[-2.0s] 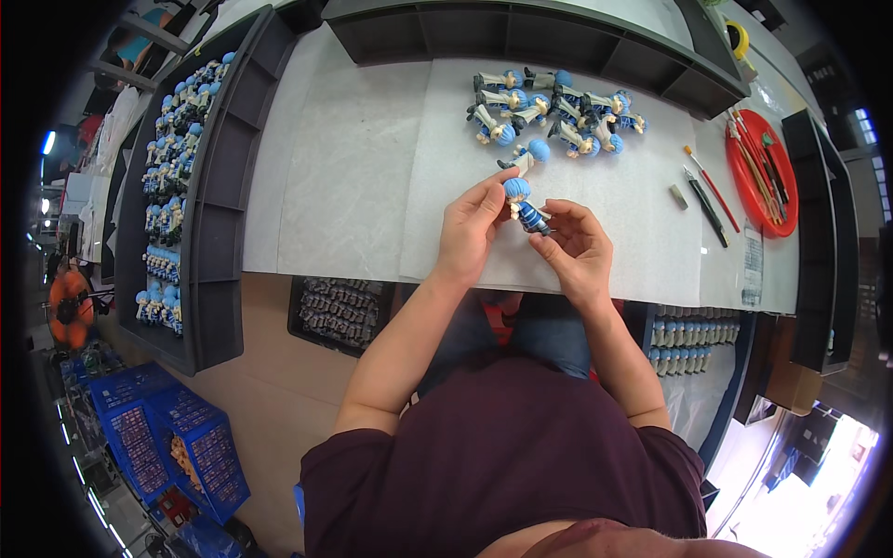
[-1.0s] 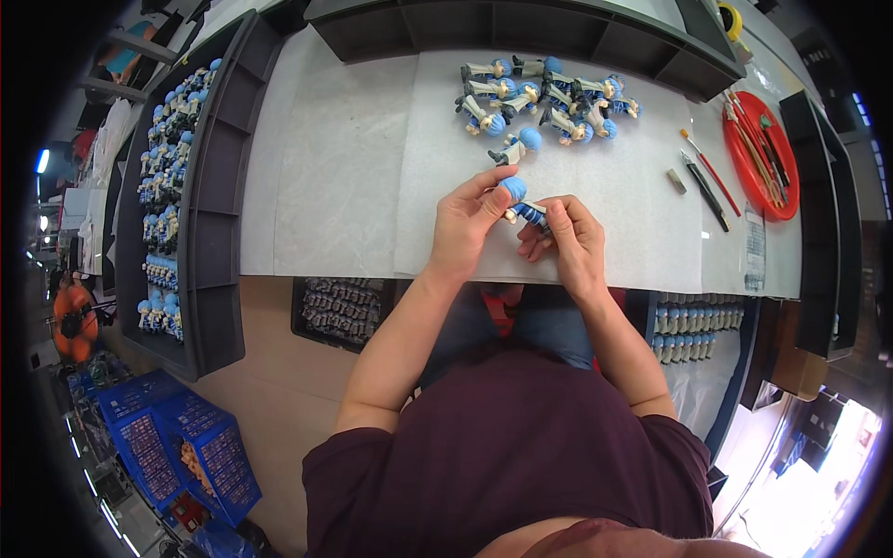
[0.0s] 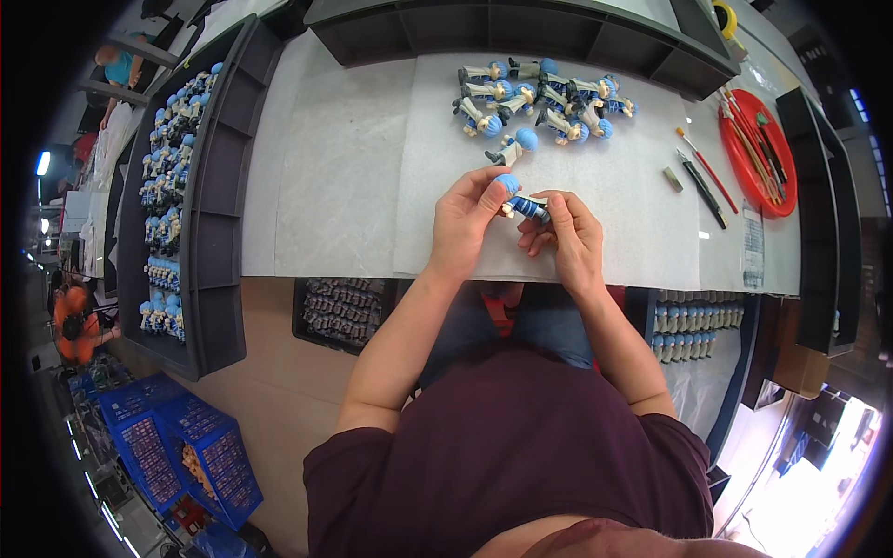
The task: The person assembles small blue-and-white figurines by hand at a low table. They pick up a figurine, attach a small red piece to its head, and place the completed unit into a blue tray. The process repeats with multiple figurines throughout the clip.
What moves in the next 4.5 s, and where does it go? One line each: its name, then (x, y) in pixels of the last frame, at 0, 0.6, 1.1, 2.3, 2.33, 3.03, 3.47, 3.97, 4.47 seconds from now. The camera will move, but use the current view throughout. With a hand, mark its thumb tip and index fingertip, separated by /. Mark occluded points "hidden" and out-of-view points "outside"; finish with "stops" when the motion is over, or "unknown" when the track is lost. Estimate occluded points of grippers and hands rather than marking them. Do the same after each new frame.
blue-haired figurine: (522, 202) (543, 214) (548, 218) (562, 213) stops
small red and grey block: (673, 179) (680, 178) (604, 210) hidden hidden hidden hidden hidden hidden
left hand: (497, 185)/(504, 170) (532, 219)/(524, 193) (548, 245)/(542, 217) (567, 233)/(554, 213) (568, 232)/(553, 213) (567, 230)/(551, 215) stops
right hand: (557, 195)/(531, 199) (669, 182)/(680, 163) (608, 210)/(601, 196) (579, 195)/(583, 188) (579, 194)/(585, 190) (580, 193)/(587, 199) (577, 190)/(586, 194) (576, 193)/(584, 190) (578, 190)/(588, 183)

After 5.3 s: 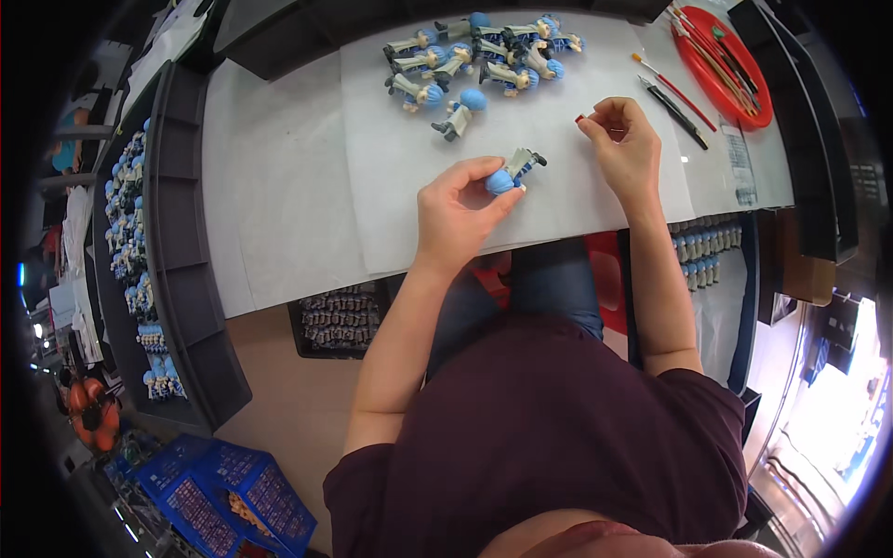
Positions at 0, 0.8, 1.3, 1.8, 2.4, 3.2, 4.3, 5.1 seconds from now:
blue-haired figurine: (513, 170) (511, 174) (513, 174) (515, 171) (513, 169) (521, 169) (634, 139) (713, 273)
small red and grey block: (580, 120) (588, 125) (538, 165) (540, 165) (525, 165) (546, 140) (581, 139) (581, 139)
left hand: (513, 195)/(502, 164) (510, 197)/(501, 168) (519, 201)/(495, 162) (524, 200)/(500, 160) (525, 199)/(503, 157) (528, 198)/(504, 156) (485, 171)/(500, 177) (466, 181)/(468, 176)
right hand: (584, 121)/(597, 110) (587, 135)/(592, 118) (544, 164)/(547, 146) (543, 163)/(546, 148) (531, 166)/(532, 155) (559, 138)/(562, 138) (639, 182)/(651, 152) (720, 270)/(728, 271)

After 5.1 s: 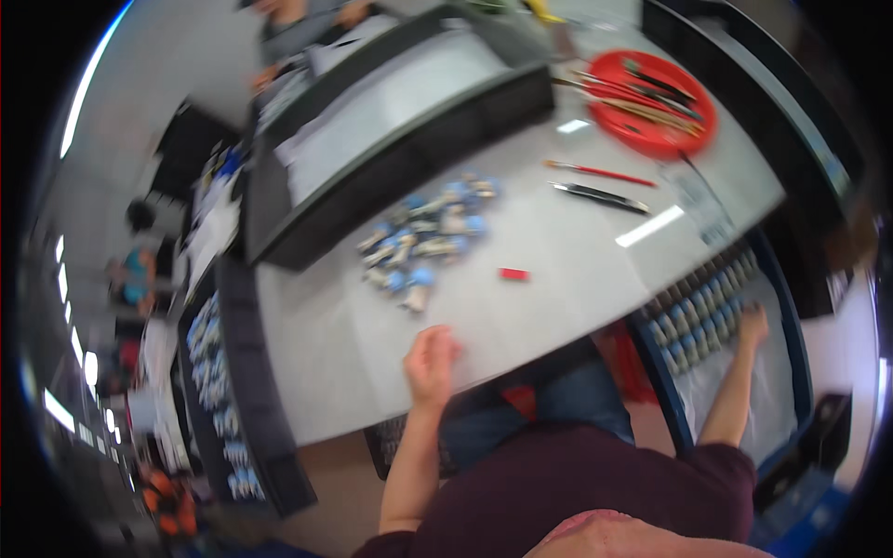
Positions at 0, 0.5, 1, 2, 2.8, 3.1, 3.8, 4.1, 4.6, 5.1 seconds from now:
left hand: (443, 336)/(448, 329) (202, 510)/(170, 453) (189, 475)/(185, 425) (326, 430)/(291, 384) (333, 423)/(292, 378) (338, 428)/(298, 380) (348, 432)/(308, 380) (349, 438)/(307, 383) (328, 399)/(300, 370) (391, 323)/(361, 286)
right hand: (749, 303)/(758, 299) (817, 241)/(808, 190) (787, 154)/(768, 126) (751, 306)/(740, 227) (702, 292)/(697, 219) (699, 289)/(694, 219) (679, 296)/(676, 227) (680, 294)/(676, 226) (720, 211)/(716, 167) (553, 295)/(542, 271)

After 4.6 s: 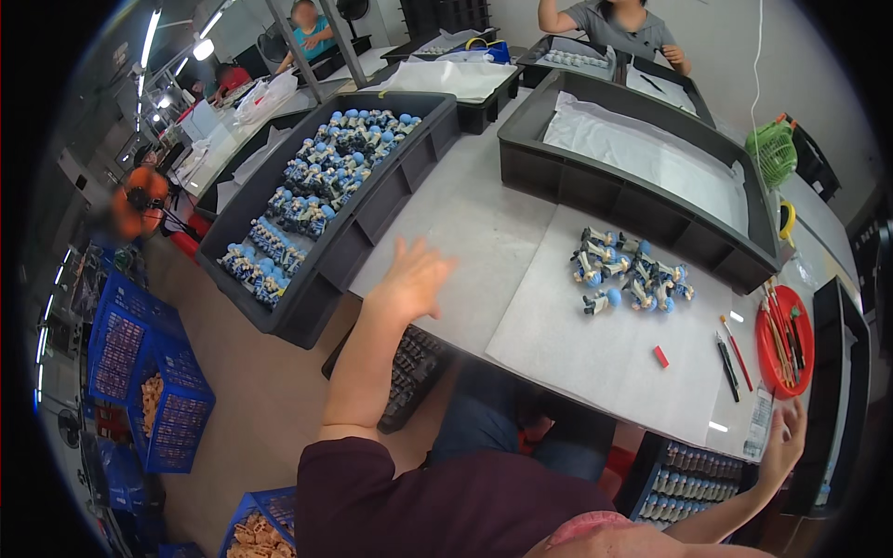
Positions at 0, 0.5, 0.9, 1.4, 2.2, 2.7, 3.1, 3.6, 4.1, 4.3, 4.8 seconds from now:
left hand: (461, 291)/(460, 248) (562, 296)/(567, 251) (585, 232)/(582, 226) (582, 235)/(582, 234) (586, 238)/(585, 233) (596, 242)/(596, 237) (592, 241)/(591, 236) (588, 239)/(587, 234) (588, 243)/(587, 235) (589, 244)/(587, 235) (570, 231)/(569, 223)
right hand: (784, 427)/(801, 404) (674, 388)/(683, 368) (599, 386)/(602, 374) (605, 383)/(608, 370) (609, 381)/(610, 369) (508, 305)/(497, 275) (450, 312)/(422, 283) (520, 285)/(499, 253) (574, 232)/(548, 211) (585, 230)/(556, 222) (588, 365)/(592, 353)

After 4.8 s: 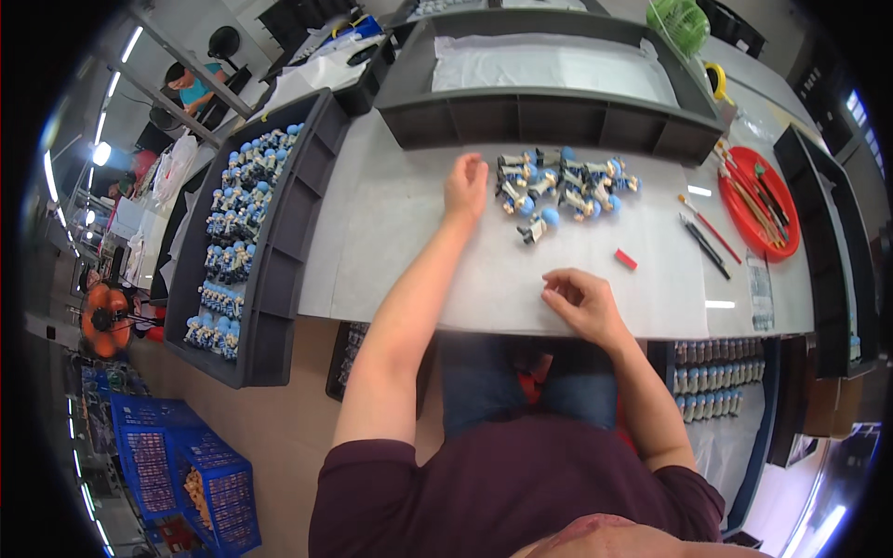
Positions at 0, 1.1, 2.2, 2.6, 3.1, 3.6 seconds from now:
blue-haired figurine: (539, 226) (551, 264) (533, 262) stops
left hand: (485, 167)/(482, 160) (548, 264)/(543, 239) (511, 244)/(528, 233) (516, 245)/(530, 234) (518, 252)/(522, 230) (517, 254)/(521, 229)
right hand: (550, 295)/(551, 281) (542, 273)/(559, 240) (557, 272)/(548, 263) (540, 288)/(548, 259) (552, 290)/(558, 245) (549, 289)/(558, 245)

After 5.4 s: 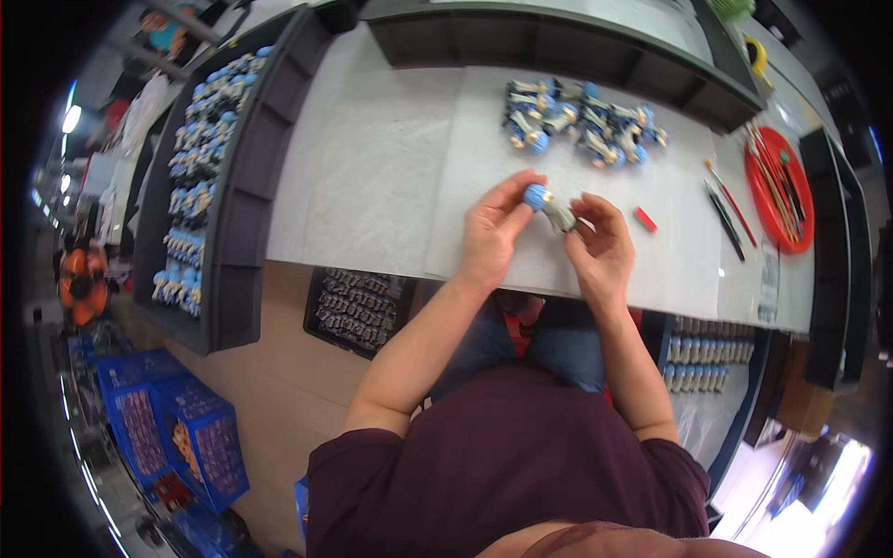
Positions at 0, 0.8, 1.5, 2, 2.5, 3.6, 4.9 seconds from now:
blue-haired figurine: (551, 208) (566, 205) (563, 208) (566, 210) (560, 212) (724, 383) hidden
left hand: (533, 209)/(534, 172) (549, 207)/(558, 175) (551, 208)/(559, 183) (551, 210)/(561, 187) (530, 203)/(540, 182) (510, 196)/(515, 177) (567, 207)/(583, 190)
right hand: (570, 234)/(585, 196) (573, 222)/(582, 199) (568, 221)/(577, 201) (569, 226)/(575, 209) (562, 232)/(572, 213) (725, 386)/(730, 387) (645, 259)/(655, 240)

